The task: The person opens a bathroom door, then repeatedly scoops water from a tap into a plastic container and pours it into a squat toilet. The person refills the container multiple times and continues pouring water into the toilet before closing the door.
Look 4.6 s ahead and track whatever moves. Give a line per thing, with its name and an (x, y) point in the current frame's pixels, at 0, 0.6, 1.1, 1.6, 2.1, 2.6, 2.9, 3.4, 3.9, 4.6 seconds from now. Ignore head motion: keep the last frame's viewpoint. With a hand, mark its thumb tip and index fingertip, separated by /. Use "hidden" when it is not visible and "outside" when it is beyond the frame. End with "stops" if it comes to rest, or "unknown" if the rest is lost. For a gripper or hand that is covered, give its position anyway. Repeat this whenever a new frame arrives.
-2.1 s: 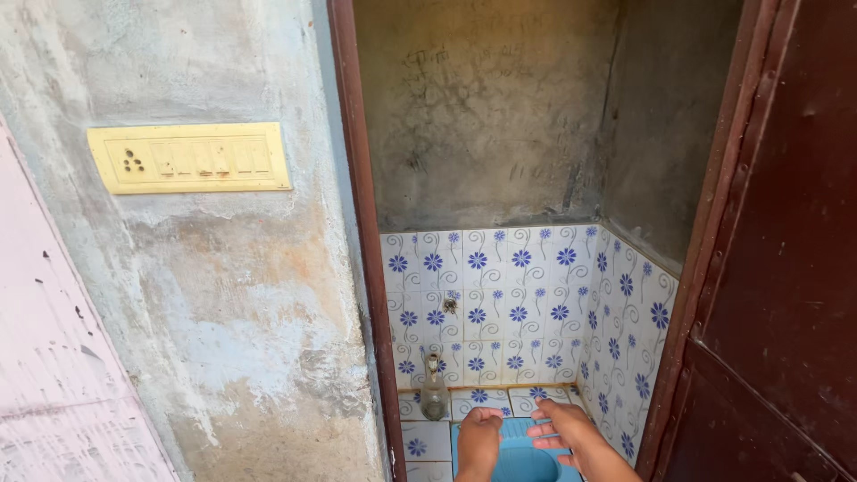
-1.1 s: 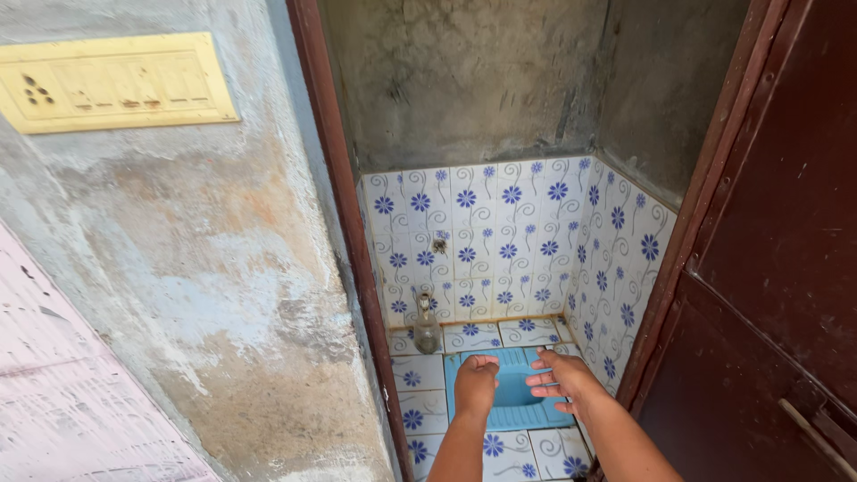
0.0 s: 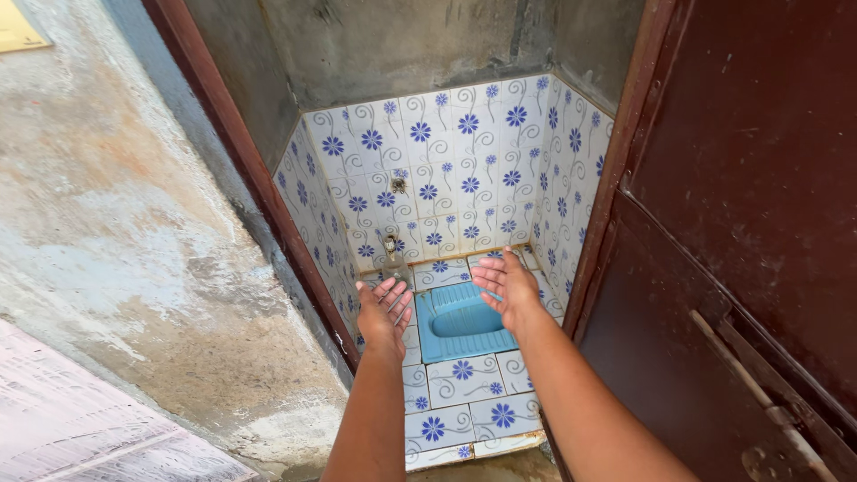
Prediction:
left hand: (360, 284)/(393, 281) (366, 272)/(404, 267) (352, 253)/(378, 252) (359, 335)/(382, 342) (382, 320)/(402, 370) (287, 383)/(289, 426) (135, 432)/outside outside outside outside
right hand: (507, 249)/(482, 264) (532, 245)/(497, 251) (565, 243)/(525, 237) (576, 304)/(543, 311) (510, 288)/(500, 344) (388, 345)/(390, 371) (278, 367)/(279, 402) outside outside outside

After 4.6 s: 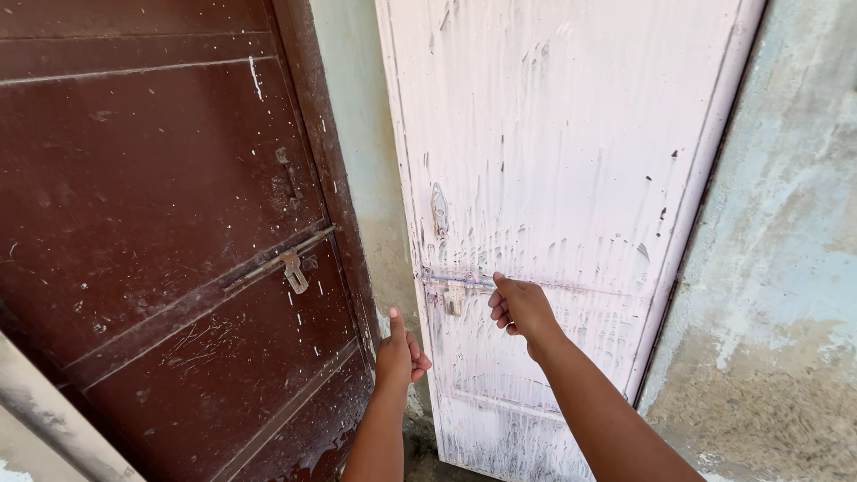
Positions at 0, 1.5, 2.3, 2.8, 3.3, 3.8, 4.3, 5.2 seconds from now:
pink and brown metal door: (556, 214) (544, 219) (556, 217) (547, 224) (548, 201) (539, 234) (548, 229) (517, 412)
left hand: (391, 311)/(411, 354) (423, 186)/(412, 182) (426, 202)/(421, 195) (416, 209)/(411, 199) (406, 223)/(400, 212) (400, 253)/(387, 239) (410, 296)/(393, 276) (444, 332)/(433, 305)
right hand: (498, 277)/(498, 306) (426, 208)/(455, 205) (449, 198)/(445, 218) (443, 206)/(436, 228) (437, 218)/(432, 241) (439, 244)/(432, 268) (459, 277)/(452, 303) (504, 327)/(512, 338)

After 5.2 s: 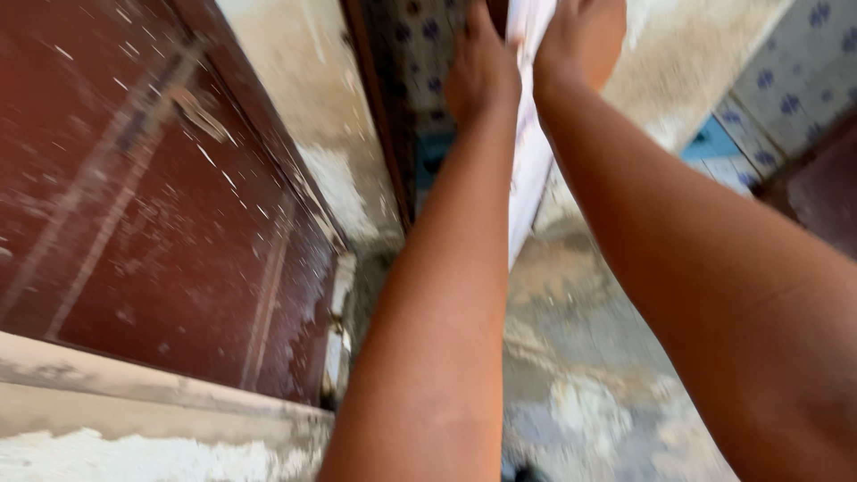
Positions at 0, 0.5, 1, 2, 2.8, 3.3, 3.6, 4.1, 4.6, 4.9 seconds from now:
pink and brown metal door: (529, 134) (591, 60) (548, 240) (594, 104) (619, 83) (654, 44) (675, 25) (701, 40) (734, 66) (776, 71)
left hand: (515, 37)/(484, 20) (583, 150)/(570, 135) (538, 258)/(539, 248) (501, 265)/(501, 256) (503, 236)/(501, 224) (614, 194)/(591, 163) (647, 174)/(635, 142) (674, 170)/(669, 183) (684, 162)/(679, 167) (608, 149)/(598, 159)

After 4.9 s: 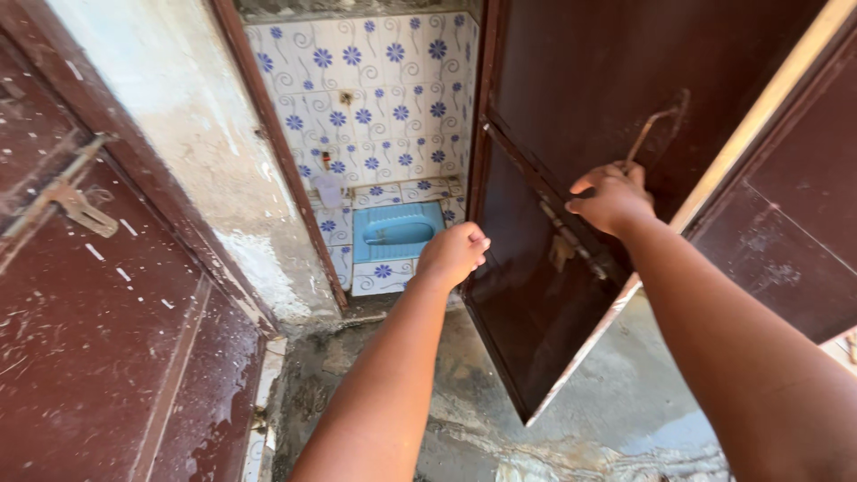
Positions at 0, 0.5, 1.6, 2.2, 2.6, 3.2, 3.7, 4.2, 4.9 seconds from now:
pink and brown metal door: (616, 174) (610, 181) (576, 188) (576, 188) (576, 188) (576, 188) hidden hidden hidden
left hand: (488, 242)/(482, 250) (422, 269)/(423, 278) (383, 284)/(392, 292) (334, 201)/(341, 209) (347, 171)/(353, 179) (355, 135)/(359, 142) (350, 149)/(353, 155) (339, 179)/(342, 183) (334, 191)/(326, 188)
right hand: (571, 209)/(576, 191) (591, 199)/(590, 183) (507, 270)/(499, 256) (384, 192)/(385, 192) (378, 153)/(378, 155) (378, 118)/(377, 120) (382, 123)/(382, 126) (382, 151)/(383, 154) (334, 163)/(334, 156)

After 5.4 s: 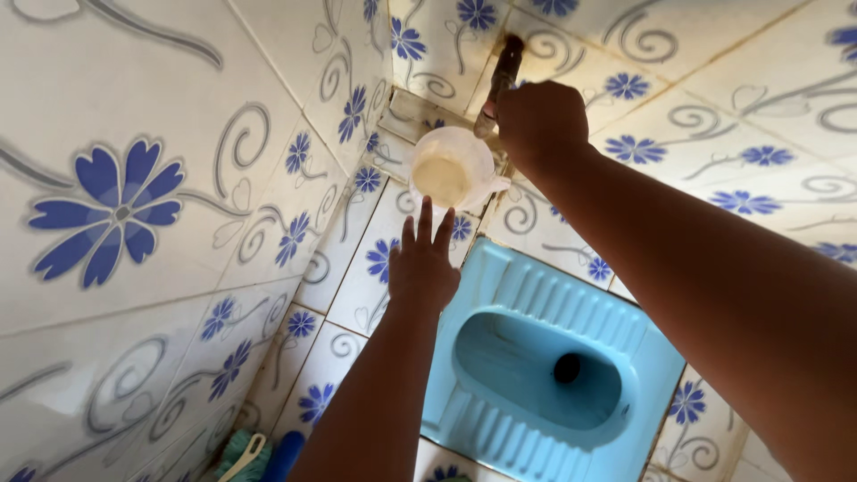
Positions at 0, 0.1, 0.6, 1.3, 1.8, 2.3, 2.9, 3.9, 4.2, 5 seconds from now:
translucent white plastic mug: (451, 169) (451, 169) (451, 169) (451, 169) (452, 174) (459, 175) (464, 164) (467, 161) stops
left hand: (449, 269)/(450, 208) (445, 271)/(450, 209) (445, 267)/(450, 204) (441, 269)/(452, 207) (455, 225)/(411, 206) (453, 208)/(419, 188) (456, 196)/(424, 174) (473, 203)/(421, 143) stops
right hand: (495, 114)/(514, 119) (492, 114)/(515, 124) (485, 116)/(485, 136) (491, 112)/(487, 136) (492, 114)/(491, 130) (495, 115)/(489, 136) stops

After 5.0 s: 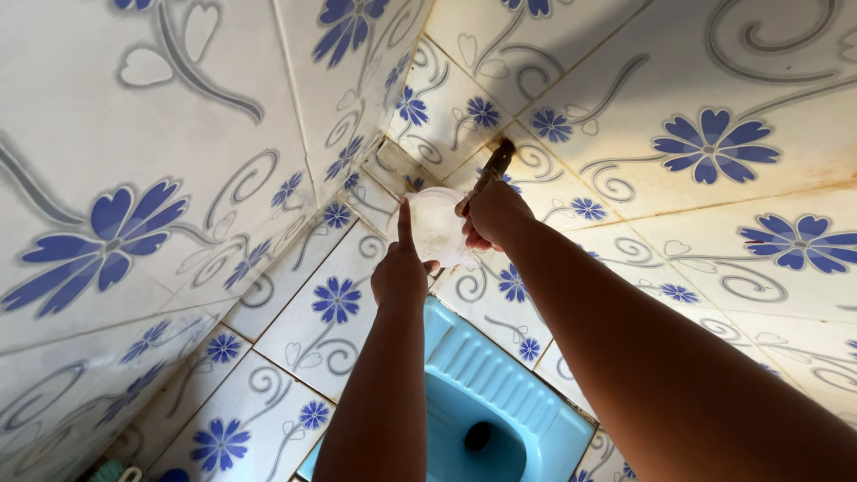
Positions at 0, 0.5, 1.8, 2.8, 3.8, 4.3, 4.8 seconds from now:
translucent white plastic mug: (439, 226) (436, 228) (431, 225) (438, 229) (437, 226) (448, 231) (451, 279)
left hand: (435, 269)/(397, 203) (433, 268)/(398, 202) (432, 266)/(397, 201) (430, 268)/(394, 203) (432, 266)/(396, 199) (426, 264)/(414, 193) (425, 306)/(427, 242)
right hand: (469, 202)/(462, 219) (469, 203)/(463, 217) (468, 197)/(472, 223) (477, 213)/(486, 205) (458, 286)/(471, 249) (450, 278)/(456, 271) (436, 327)/(439, 329)

